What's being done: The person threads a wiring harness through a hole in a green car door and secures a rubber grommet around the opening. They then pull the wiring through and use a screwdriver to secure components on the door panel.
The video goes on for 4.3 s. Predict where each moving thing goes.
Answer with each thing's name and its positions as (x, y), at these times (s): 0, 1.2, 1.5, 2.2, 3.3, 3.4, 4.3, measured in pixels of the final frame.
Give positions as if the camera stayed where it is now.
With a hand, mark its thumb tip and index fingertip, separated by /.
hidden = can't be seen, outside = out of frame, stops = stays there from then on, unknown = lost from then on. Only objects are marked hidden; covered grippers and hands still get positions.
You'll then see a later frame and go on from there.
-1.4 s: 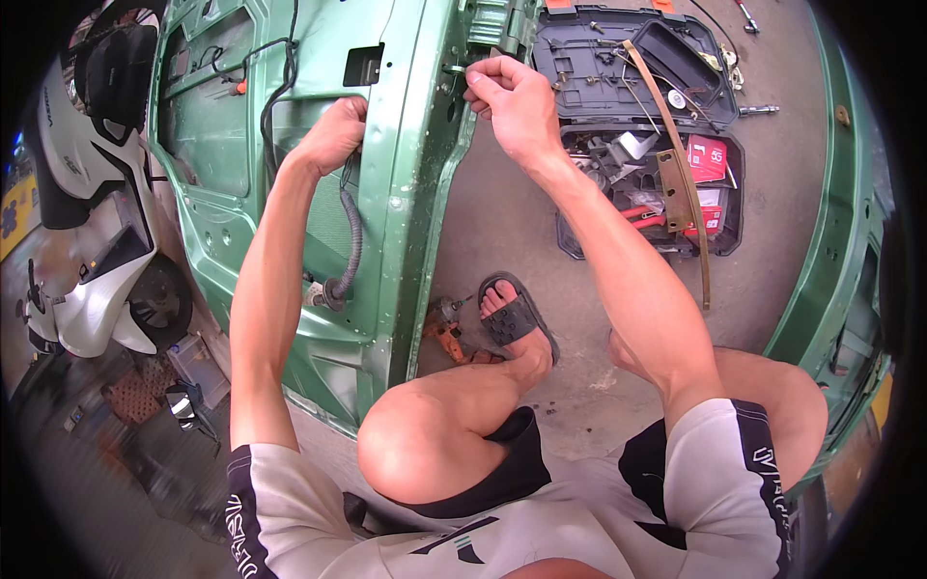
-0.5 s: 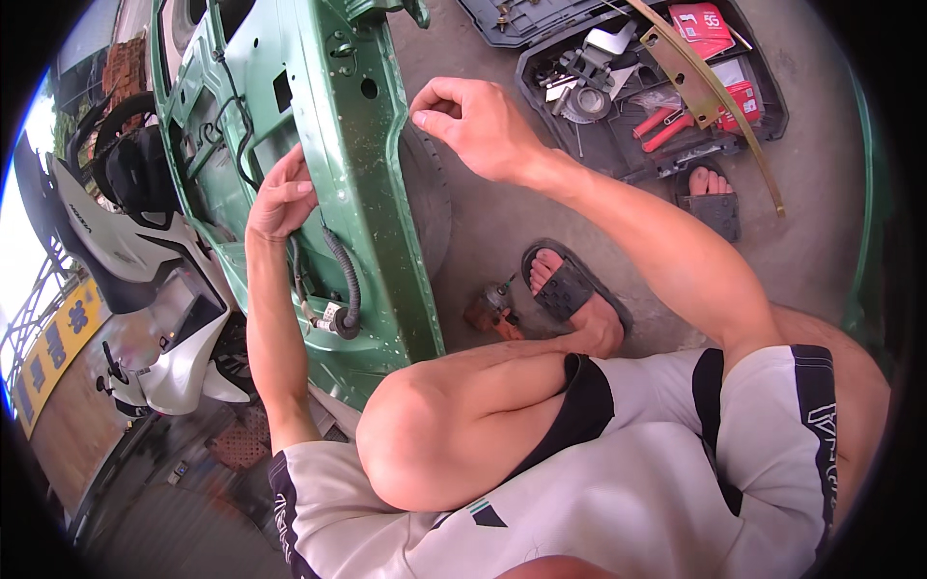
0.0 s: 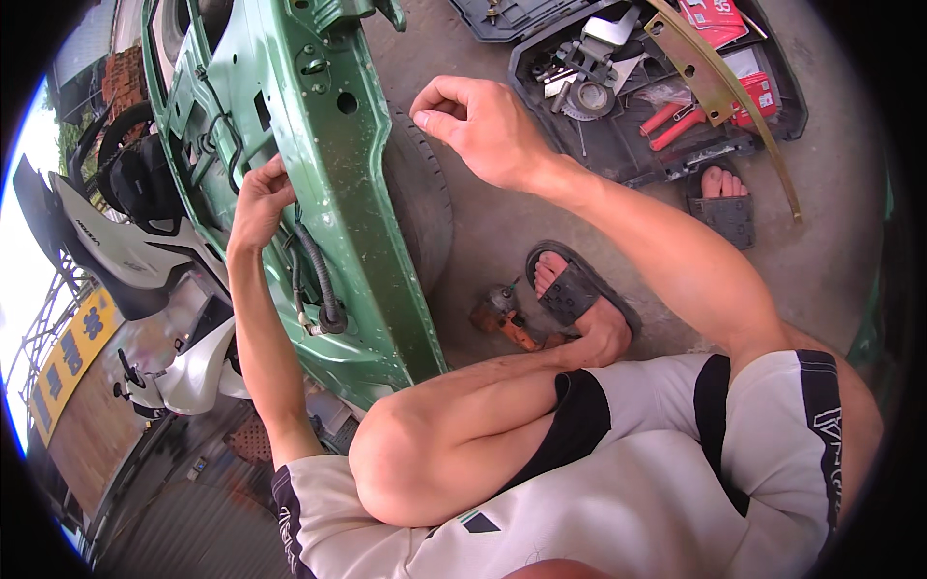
black wiring harness with corrugated rubber grommet: (314, 256) (291, 223) (292, 226) (304, 225) (311, 240) (308, 243) (305, 244)
left hand: (306, 192)/(311, 151) (318, 150)/(327, 143) (319, 149)/(328, 141) (314, 152)/(324, 132) (305, 133)/(332, 116) (288, 139)/(324, 117) (235, 131)/(317, 95)
right hand: (422, 117)/(423, 117) (391, 100)/(384, 97) (367, 109)/(355, 102) (375, 122)/(358, 113) (383, 125)/(384, 93) (380, 125)/(381, 92) (356, 105)/(355, 82)

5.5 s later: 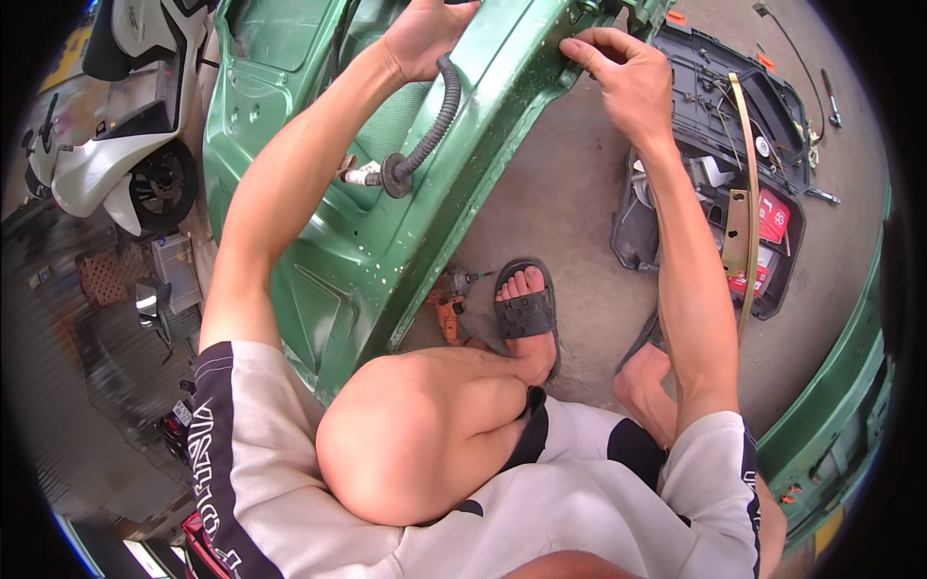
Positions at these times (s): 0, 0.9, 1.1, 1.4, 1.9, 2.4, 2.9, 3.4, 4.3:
black wiring harness with corrugated rubber grommet: (446, 113) (457, 103) (445, 109) (429, 107) (454, 27) (453, 33) (466, 33) (568, 60) (589, 64)
left hand: outside/(537, 13) outside/(544, 14) outside/(538, 15) outside/(462, 13) (439, 29)/(439, 38) (431, 41)/(451, 31) (441, 35)/(444, 28) (473, 44)/(485, 37) (470, 41)/(478, 31)
right hand: (568, 47)/(573, 43) (584, 51)/(580, 45) (570, 64)/(575, 50) (568, 49)/(580, 43) (675, 56)/(664, 64) (643, 117)/(634, 101) (586, 64)/(584, 75) (581, 85)/(595, 77) (632, 92)/(628, 87)

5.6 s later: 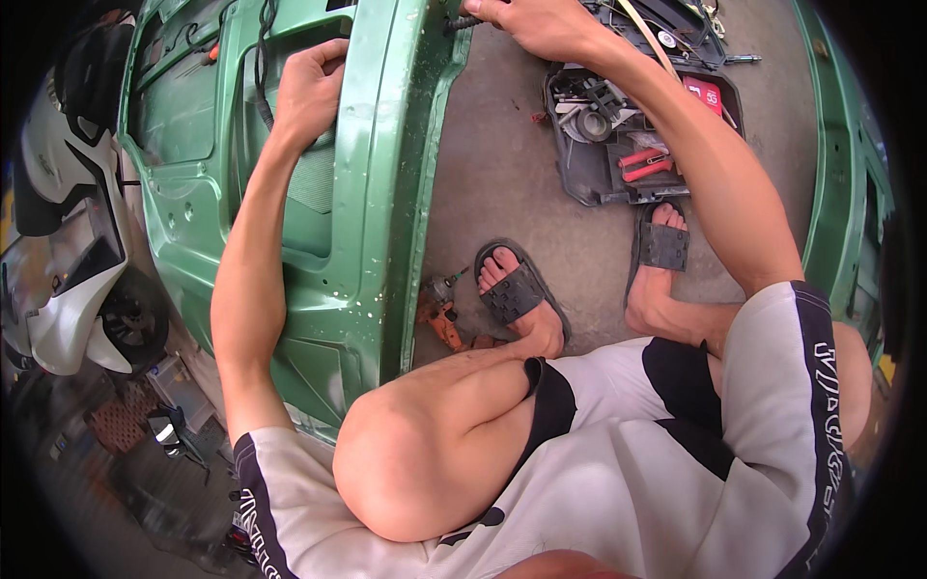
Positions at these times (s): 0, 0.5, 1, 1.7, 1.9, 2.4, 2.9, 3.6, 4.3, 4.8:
black wiring harness with corrugated rubber grommet: (461, 23) (464, 36) (444, 29) (461, 36) (463, 50) (461, 56) (529, 109) (482, 146) (454, 135) (499, 143)
left hand: (359, 59)/(368, 49) (372, 45)/(377, 37) (357, 50)/(363, 38) (342, 81)/(343, 52) (353, 83)/(358, 58) (396, 49)/outside outside outside outside outside
right hand: (472, 4)/(476, 8) (471, 30)/(489, 39) (456, 32)/(480, 32) (458, 38)/(485, 43) (455, 46)/(473, 64) (459, 66)/(478, 67) (456, 55)/(477, 69) (435, 48)/(445, 89) (451, 57)/(466, 87) (455, 65)/(477, 65)

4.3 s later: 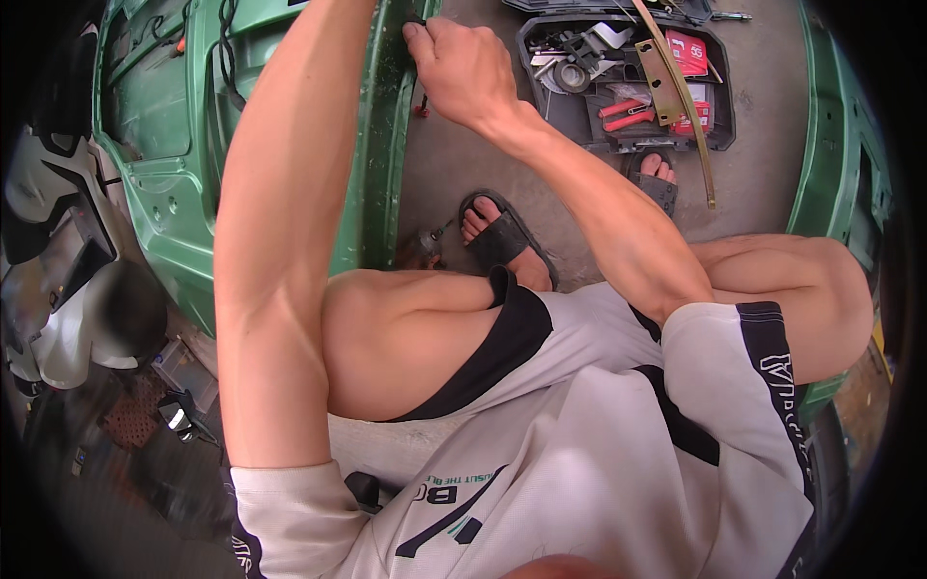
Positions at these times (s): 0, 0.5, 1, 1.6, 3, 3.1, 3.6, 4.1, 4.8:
black wiring harness with corrugated rubber grommet: (422, 101) (469, 104) (507, 98) (461, 134) (435, 21) (434, 16) (425, 24) (432, 3) (462, 16)
right hand: (412, 26)/(431, 52) (419, 31)/(441, 29) (421, 16)/(436, 32) (426, 28)/(436, 46) (437, 28)/(454, 18) (443, 21)/(443, 1) (422, 39)/(442, 25) (432, 28)/(450, 16) (538, 24)/(519, 7)

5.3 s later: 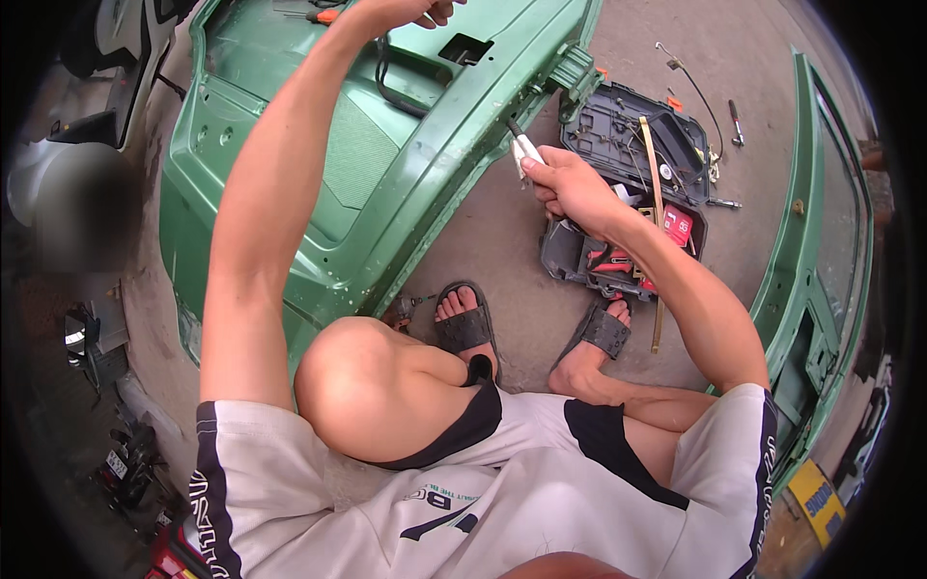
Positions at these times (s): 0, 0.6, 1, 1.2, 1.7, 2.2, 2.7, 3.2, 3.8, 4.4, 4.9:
left hand: (433, 2)/(435, 8) (417, 92)/(419, 76) (418, 104)/(421, 89) (423, 104)/(427, 90) (417, 100)/(428, 81) (425, 92)/(430, 76) (400, 54)/(403, 60) (426, 73)/(443, 88) (414, 58)/(463, 102) (418, 74)/(455, 92) (390, 72)/(411, 93)
right hand: (511, 152)/(517, 174) (508, 126)/(512, 115) (509, 132)/(507, 126) (520, 128)/(516, 115) (534, 155)/(529, 145) (522, 122)/(523, 114) (526, 134)/(528, 127) (513, 145)/(523, 135) (504, 135)/(516, 135) (506, 138)/(508, 136) (510, 141)/(520, 135)

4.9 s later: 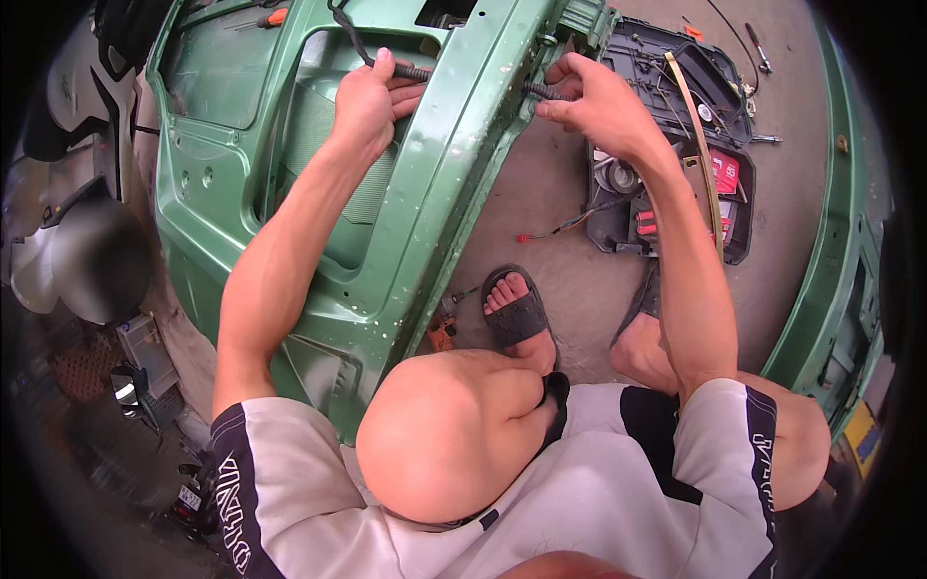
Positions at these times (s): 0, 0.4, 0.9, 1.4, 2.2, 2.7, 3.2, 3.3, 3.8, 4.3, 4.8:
left hand: (386, 47)/(417, 65) (360, 46)/(391, 60) (431, 98)/(436, 75) (437, 92)/(449, 72) (443, 85)/(449, 68) (433, 68)/(439, 54) (418, 28)/(455, 53) (410, 25)/(458, 52) unknown
right hand: (547, 105)/(555, 96) (547, 93)/(556, 89) (566, 86)/(574, 84) (558, 89)/(566, 85) (542, 92)/(550, 88) (543, 81)/(552, 76) (561, 100)/(564, 99) (554, 93)/(561, 91) (530, 99)/(531, 83) (540, 100)/(538, 80) (527, 104)/(532, 82)

